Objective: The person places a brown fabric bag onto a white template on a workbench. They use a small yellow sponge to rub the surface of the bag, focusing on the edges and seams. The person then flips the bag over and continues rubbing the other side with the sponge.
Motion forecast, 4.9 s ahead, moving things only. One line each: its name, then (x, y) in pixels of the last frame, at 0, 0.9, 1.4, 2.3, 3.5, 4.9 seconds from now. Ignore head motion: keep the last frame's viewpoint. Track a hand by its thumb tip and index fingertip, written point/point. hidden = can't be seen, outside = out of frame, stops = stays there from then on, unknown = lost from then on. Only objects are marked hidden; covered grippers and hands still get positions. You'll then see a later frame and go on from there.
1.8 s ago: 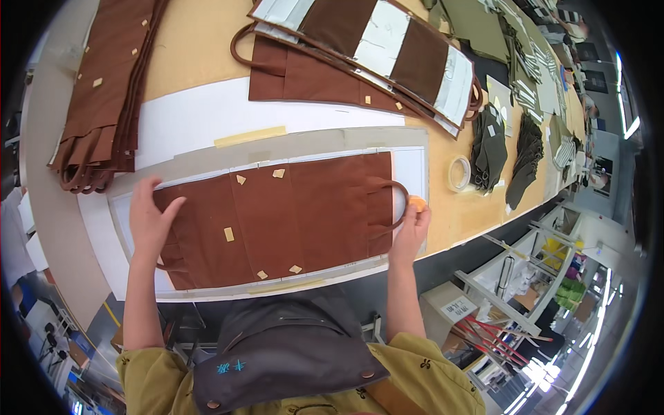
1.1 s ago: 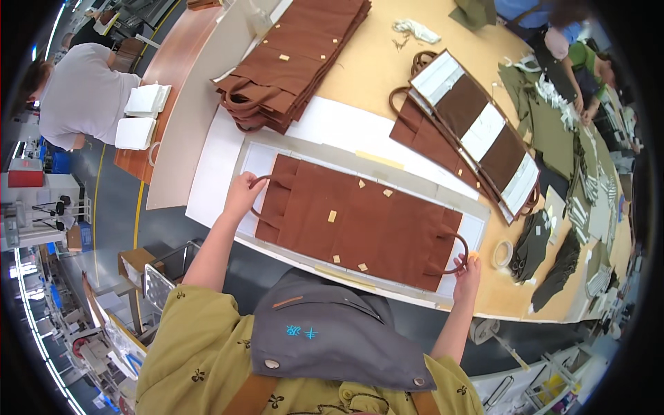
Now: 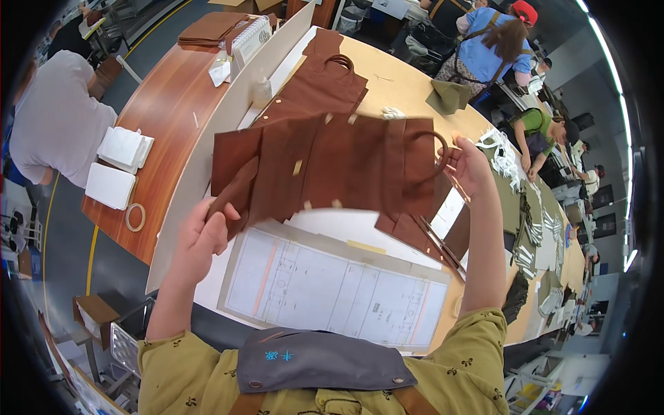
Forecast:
brown fabric bag panel with handles: (324, 166) (343, 167) (303, 135) (295, 127) stops
brown fabric bag panel with handles: (448, 213) (448, 213) (448, 213) (448, 213) (448, 213) (437, 266)
small yellow-orange chalk-like sponge: (456, 139) (397, 81) (372, 61) (403, 111) (486, 270) (488, 289)
left hand: (223, 215)/(230, 215) (253, 213)/(238, 189) (258, 218)/(262, 207) (247, 217)/(252, 203) (390, 197)/(391, 190) (352, 219)/(352, 215)
right hand: (458, 137)/(448, 139) (444, 136)/(437, 139) (375, 58)/(368, 59) (405, 109)/(396, 109) (488, 270)/(485, 268) (492, 286)/(488, 287)

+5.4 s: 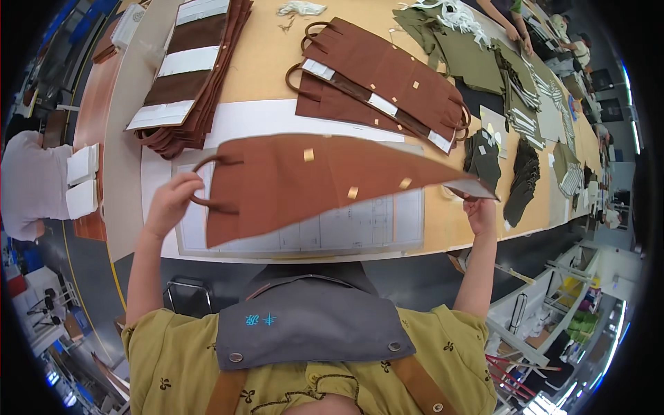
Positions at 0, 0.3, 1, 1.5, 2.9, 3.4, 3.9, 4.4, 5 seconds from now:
brown fabric bag panel with handles: (332, 178) (327, 229) (313, 213) (313, 213) (299, 210) (298, 208) (300, 205) (314, 200) (316, 200)
small yellow-orange chalk-like sponge: (465, 180) (454, 196) (423, 205) (426, 201) (418, 202) (409, 197) (414, 198) (391, 203) (387, 206)
left hand: (190, 192)/(200, 184) (210, 229)/(216, 221) (199, 227)/(194, 206) (199, 210)/(205, 209) (194, 208)/(198, 192) (189, 207)/(192, 191) (196, 200)/(197, 183) (331, 181)/(335, 161) (330, 177)/(326, 164)
right hand: (481, 183)/(474, 185) (457, 194)/(450, 196) (430, 203)/(425, 203) (431, 198)/(423, 197) (420, 199)/(414, 197) (411, 196)/(405, 197) (414, 197)/(413, 195) (390, 203)/(392, 200) (387, 204)/(390, 207)

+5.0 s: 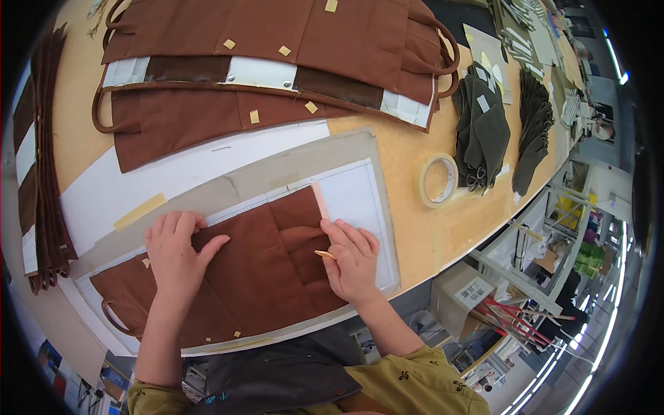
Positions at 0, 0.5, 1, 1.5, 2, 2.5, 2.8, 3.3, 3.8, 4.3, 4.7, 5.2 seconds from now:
small yellow-orange chalk-like sponge: (326, 254) (326, 256) (328, 255) (330, 255) (330, 256) (358, 234) (350, 237) (331, 228) (309, 196) stops
left hand: (218, 238)/(198, 227) (218, 232)/(200, 232) (219, 228)/(204, 231) (237, 243)/(226, 217) (284, 261)/(285, 218) (282, 258)/(283, 216) unknown
right hand: (324, 252)/(331, 253) (325, 254)/(333, 255) (326, 253)/(334, 255) (327, 252)/(335, 257) (329, 253)/(335, 254) (360, 236)/(350, 233) (358, 235)/(344, 236) (328, 233)/(330, 219) (308, 203)/(312, 180) (305, 202)/(308, 179) (304, 201)/(305, 177) (302, 200)/(303, 177)

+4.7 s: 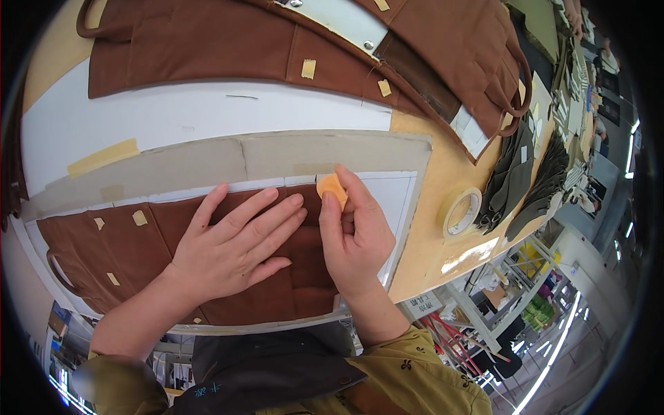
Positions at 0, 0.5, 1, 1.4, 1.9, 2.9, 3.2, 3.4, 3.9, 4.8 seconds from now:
small yellow-orange chalk-like sponge: (331, 190) (330, 189) (342, 190) (332, 187) (331, 188) (330, 188) (341, 191) (345, 189) (407, 240) (361, 260)
right hand: (325, 196)/(339, 169) (323, 194)/(337, 168) (329, 197)/(346, 172) (323, 194)/(337, 168) (323, 196)/(336, 170) (324, 193)/(337, 169) (329, 196)/(347, 172) (335, 196)/(352, 172) (405, 245)/(418, 224) (356, 264)/(366, 259)

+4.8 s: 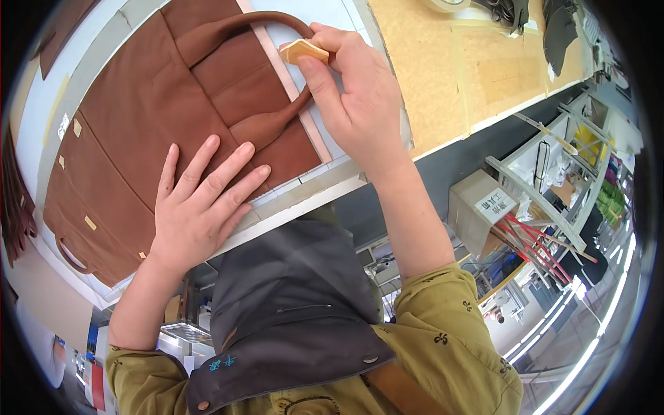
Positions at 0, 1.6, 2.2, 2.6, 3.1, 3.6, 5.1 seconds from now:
brown fabric bag panel with handles: (119, 166) (115, 177) (115, 177) (115, 177) (121, 177) (117, 188) (117, 188)
small yellow-orange chalk-like sponge: (304, 52) (359, 165) (344, 173) (337, 87) (325, 92) (355, 160) (328, 182)
left hand: (239, 203)/(262, 169) (253, 193)/(288, 169) (259, 197)/(289, 168) (260, 202)/(288, 164) (258, 203)/(288, 167) (258, 199)/(283, 178) (263, 204)/(286, 183)
right hand: (300, 60)/(312, 49) (348, 172)/(358, 155) (335, 183)/(353, 155) (330, 93)/(332, 67) (315, 97)/(314, 73) (336, 159)/(343, 147) (321, 188)/(327, 169)

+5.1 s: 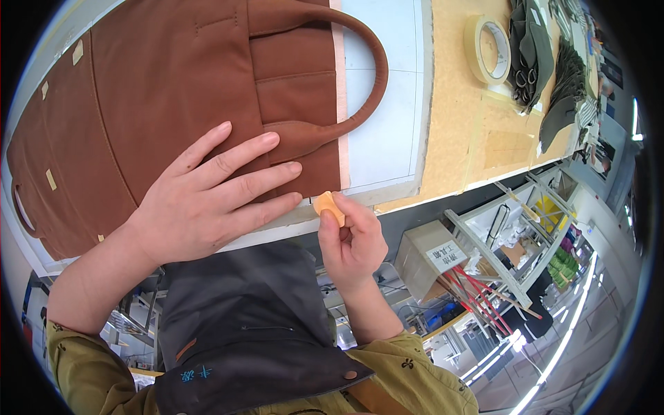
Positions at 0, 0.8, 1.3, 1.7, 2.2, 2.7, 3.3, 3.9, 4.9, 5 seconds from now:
brown fabric bag panel with handles: (91, 140) (91, 140) (91, 140) (91, 140) (91, 140) (91, 140) (53, 157) (24, 164) stops
small yellow-orange chalk-like sponge: (329, 207) (323, 203) (338, 204) (367, 204) (156, 179) (36, 175) (38, 166) (41, 169) (19, 142) (20, 142)
left hand: (255, 214)/(288, 198) (253, 214)/(285, 196) (253, 212)/(290, 195) (263, 216)/(296, 196) (44, 184)/(30, 161) (31, 197)/(21, 178) (32, 204)/(22, 182) (31, 196)/(28, 168) stops
right hand: (318, 211)/(334, 195) (317, 205)/(333, 187) (329, 209)/(345, 192) (368, 212)/(387, 184) (150, 188)/(151, 170) (39, 172)/(32, 165) (41, 164)/(35, 160) (44, 167)/(38, 161) unknown

